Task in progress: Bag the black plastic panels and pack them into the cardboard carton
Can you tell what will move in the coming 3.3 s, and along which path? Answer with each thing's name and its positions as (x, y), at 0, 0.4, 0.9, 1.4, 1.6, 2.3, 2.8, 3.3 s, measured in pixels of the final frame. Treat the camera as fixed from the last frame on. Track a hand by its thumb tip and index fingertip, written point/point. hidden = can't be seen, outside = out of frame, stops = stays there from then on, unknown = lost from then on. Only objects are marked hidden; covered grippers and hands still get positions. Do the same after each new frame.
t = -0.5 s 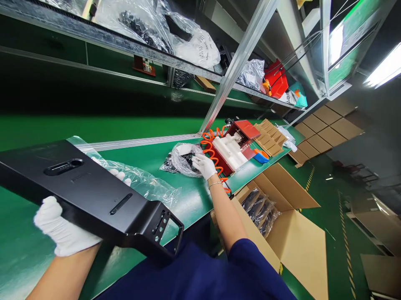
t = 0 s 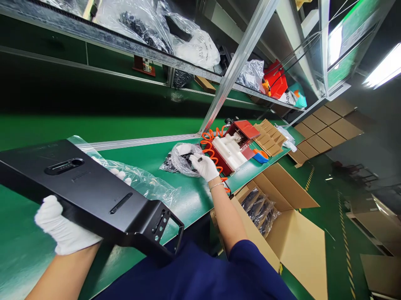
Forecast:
black plastic panel: hidden hidden (110, 198) (103, 201) (104, 204) (117, 204) (118, 208) (122, 207)
small black plastic insert: (200, 158) (200, 159) (194, 155) (190, 157) (185, 160) (137, 160) (69, 162) (81, 164)
right hand: (200, 156)/(195, 154) (202, 153)/(194, 153) (193, 149)/(189, 147) (190, 157)/(188, 150) (186, 161)/(183, 153) (134, 156)/(132, 148) (69, 158)/(62, 154) (79, 147)/(90, 135)

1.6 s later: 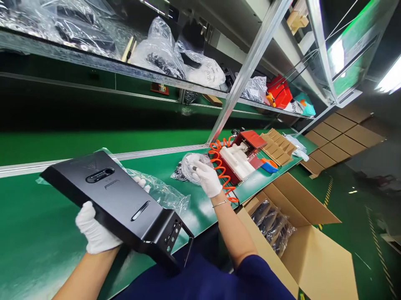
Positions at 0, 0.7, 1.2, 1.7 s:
black plastic panel: (125, 207) (134, 208) (135, 212) (138, 212)
small black plastic insert: (194, 168) (154, 169) (101, 170) (109, 171)
left hand: (87, 199)/(121, 175) (89, 197)/(131, 175) (94, 195)/(117, 181) (97, 194)/(121, 180)
right hand: (195, 169)/(193, 162) (152, 165)/(150, 158) (101, 166)/(97, 163) (110, 157)/(117, 147)

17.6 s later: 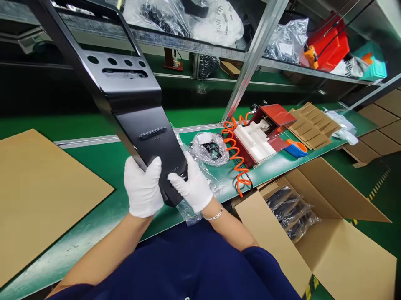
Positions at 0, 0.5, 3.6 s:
black plastic panel: (143, 125) (159, 122) (195, 142)
left hand: (159, 156)/(154, 160) (164, 149)/(166, 138) (170, 154)/(161, 152)
right hand: (163, 174)/(178, 149) (192, 160)/(190, 147) (206, 160)/(205, 148)

